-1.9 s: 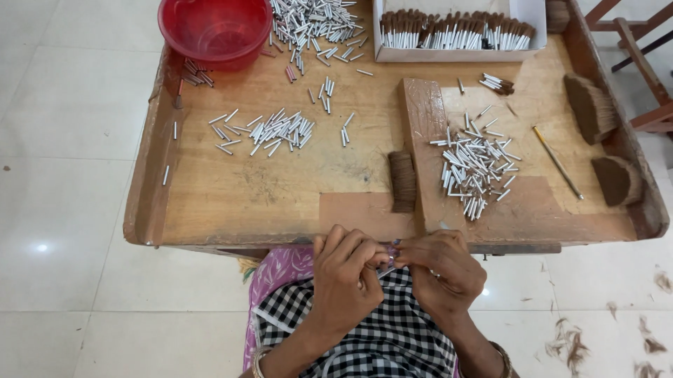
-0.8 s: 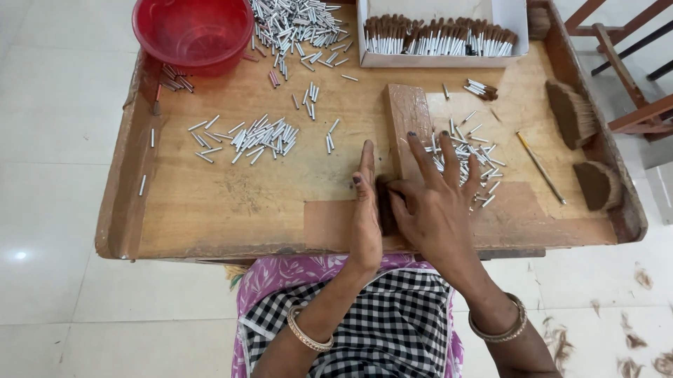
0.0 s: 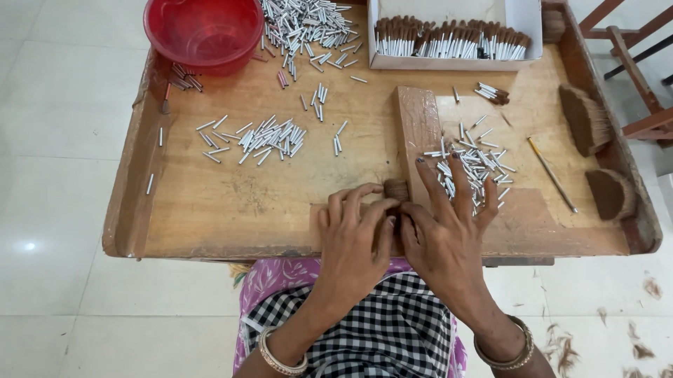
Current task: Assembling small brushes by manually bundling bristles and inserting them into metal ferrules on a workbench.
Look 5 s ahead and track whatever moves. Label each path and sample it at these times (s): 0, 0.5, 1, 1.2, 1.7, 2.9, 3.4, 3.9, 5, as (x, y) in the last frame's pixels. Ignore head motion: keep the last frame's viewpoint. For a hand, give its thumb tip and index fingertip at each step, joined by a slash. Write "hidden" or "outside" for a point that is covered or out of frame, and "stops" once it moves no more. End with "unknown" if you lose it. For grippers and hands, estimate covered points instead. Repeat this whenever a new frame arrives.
silver metal ferrule: hidden hidden hidden hidden (274, 170) (374, 249) (378, 257) (385, 265) hidden
brown bristle tuft: hidden (407, 230) (409, 246) (394, 248) (385, 239) (381, 252) (387, 259) hidden hidden
left hand: (389, 222)/(391, 200) (399, 224)/(401, 209) (399, 247)/(402, 243) (394, 254)/(394, 248) (266, 173)/(261, 168) (363, 249)/(364, 247) (362, 251)/(362, 254) (361, 260)/(370, 262) (392, 235)/(391, 212)
right hand: (405, 222)/(406, 211) (416, 237)/(421, 227) (443, 249)/(427, 239) (422, 249)/(411, 240) (408, 238)/(393, 232) (397, 259)/(389, 247) (400, 255)/(394, 244) (408, 260)/(400, 259) (401, 230)/(403, 223)

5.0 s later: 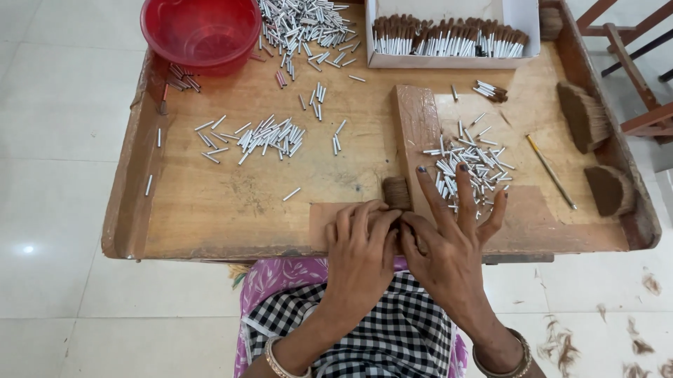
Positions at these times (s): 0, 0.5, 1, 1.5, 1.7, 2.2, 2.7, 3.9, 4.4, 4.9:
silver metal ferrule: (291, 194) (291, 194) (291, 194) (320, 211) (331, 217) (387, 262) (378, 258) (399, 273) hidden hidden
brown bristle tuft: hidden (419, 245) (406, 259) (400, 253) (383, 246) (396, 260) hidden hidden hidden hidden
left hand: (394, 234)/(392, 211) (416, 246)/(407, 231) (394, 259)/(403, 256) (318, 209)/(309, 197) (312, 219)/(313, 214) (373, 260)/(373, 261) (370, 253)/(367, 254) (388, 264)/(386, 267) (389, 236)/(382, 199) (402, 229)/(404, 213)
right hand: (402, 229)/(404, 222) (417, 249)/(428, 243) (442, 252)/(426, 248) (426, 252)/(410, 249) (406, 254)/(394, 249) (412, 255)/(405, 257) (400, 266)/(392, 254) (424, 270)/(414, 269) (405, 221)/(405, 211) (421, 243)/(427, 234)

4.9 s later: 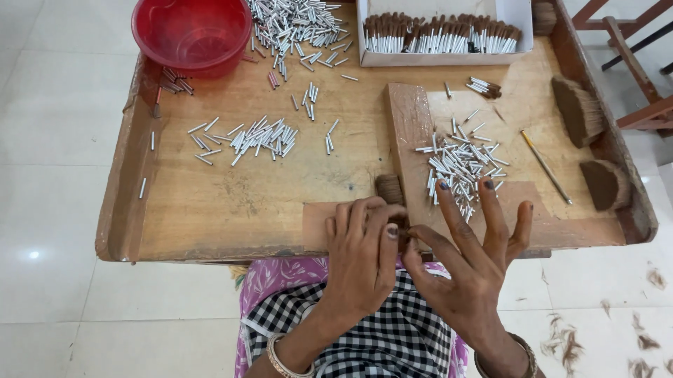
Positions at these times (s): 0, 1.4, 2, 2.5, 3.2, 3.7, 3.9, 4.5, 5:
silver metal ferrule: hidden (308, 205) (376, 256) (369, 254) hidden hidden hidden hidden hidden
silver metal ferrule: hidden hidden (225, 179) (225, 179) (318, 238) (324, 261) (356, 274) hidden hidden
brown bristle tuft: (405, 233) (371, 242) (386, 255) (375, 251) (352, 245) hidden hidden hidden hidden
left hand: (394, 227)/(397, 212) (297, 209)/(295, 206) (353, 257)/(360, 249) (351, 248)/(353, 245) (315, 246)/(317, 235) (322, 254)/(323, 257) (352, 264)/(354, 269) (377, 240)/(377, 207) (385, 226)/(384, 204)
right hand: (413, 242)/(419, 232) (391, 241)/(379, 240) (407, 252)/(398, 249) (386, 261)/(378, 248) (355, 243)/(348, 247) (359, 251)/(346, 248) (386, 268)/(376, 266) (394, 230)/(397, 221) (408, 242)/(413, 232)

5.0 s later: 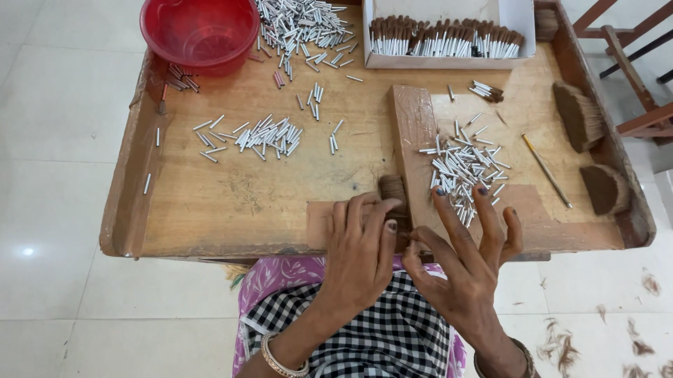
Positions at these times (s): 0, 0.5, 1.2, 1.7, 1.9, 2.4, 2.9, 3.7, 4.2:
silver metal ferrule: hidden hidden hidden (340, 231) (375, 260) (375, 260) (352, 233) stops
silver metal ferrule: hidden hidden hidden hidden hidden hidden (366, 258) (431, 230) hidden
brown bristle tuft: (406, 237) (405, 255) (374, 244) (370, 246) (378, 253) (385, 262) (373, 254) hidden hidden
left hand: (393, 225)/(392, 203) (396, 253)/(396, 247) (213, 173)/(210, 151) (319, 230)/(323, 229) (351, 256)/(359, 254) (352, 257)/(360, 256) (340, 255)/(352, 253) (384, 262)/(378, 231) (391, 237)/(389, 211)
right hand: (415, 241)/(420, 231) (433, 250)/(422, 245) (393, 241)/(379, 236) (383, 249)/(381, 246) (393, 256)/(393, 253) (403, 260)/(393, 255) (388, 261)/(379, 248) (438, 240)/(435, 242) (402, 227)/(405, 217)

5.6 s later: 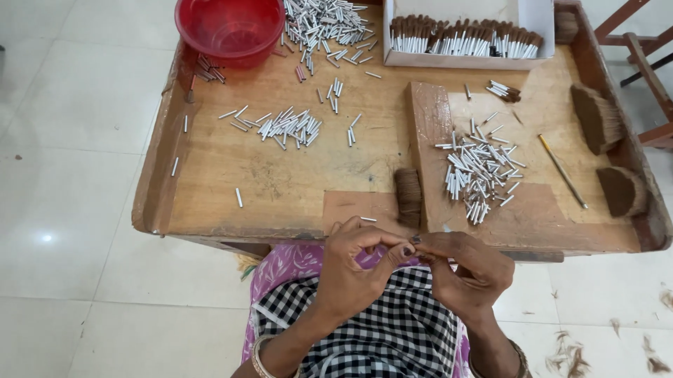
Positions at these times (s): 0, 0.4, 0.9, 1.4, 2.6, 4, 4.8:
small brown bristle bundle: (408, 196) (408, 196) (408, 196) (408, 196) (405, 193) (395, 203) (395, 203)
silver metal ferrule: (368, 219) (386, 237) (403, 253) (392, 247) hidden hidden hidden
silver metal ferrule: (239, 197) (239, 197) (239, 197) (239, 197) (239, 197) (239, 197) (379, 254)
left hand: (405, 248)/(404, 243) (365, 234)/(370, 230) (390, 250)/(389, 249) (384, 241)/(381, 240) (394, 240)/(387, 198) (390, 247)/(388, 242) (373, 251)/(368, 253)
right hand: (435, 247)/(423, 238) (417, 242)/(414, 242) (431, 250)/(422, 250) (416, 254)/(407, 243) (409, 214)/(413, 204) (417, 244)/(406, 235) (395, 252)/(396, 252)

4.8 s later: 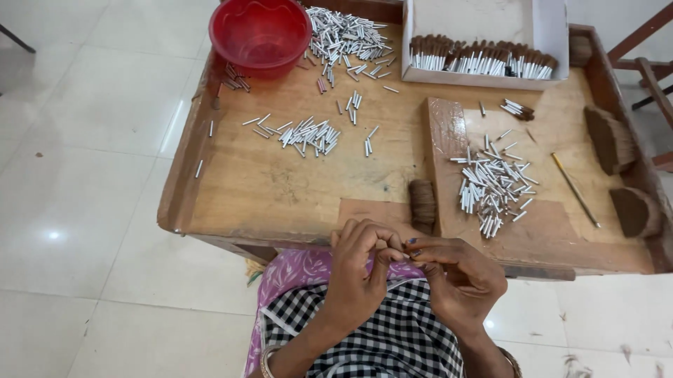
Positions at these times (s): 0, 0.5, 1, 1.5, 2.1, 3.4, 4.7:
small brown bristle bundle: (422, 206) (422, 206) (422, 206) (422, 206) (422, 206) (435, 197) (425, 207)
silver metal ferrule: (403, 255) (408, 253) (400, 250) (414, 258) (425, 260) (459, 177) (459, 177)
left hand: (399, 251)/(394, 252) (401, 246)/(396, 246) (393, 244)/(392, 243) (404, 250)/(405, 253) (407, 251)/(409, 257) (429, 223)/(428, 205) (384, 144)/(366, 135)
right hand: (420, 253)/(421, 253) (436, 256)/(429, 249) (424, 258)/(413, 243) (436, 255)/(429, 250) (443, 261)/(441, 251) (452, 239)/(457, 229) (474, 244)/(462, 235)

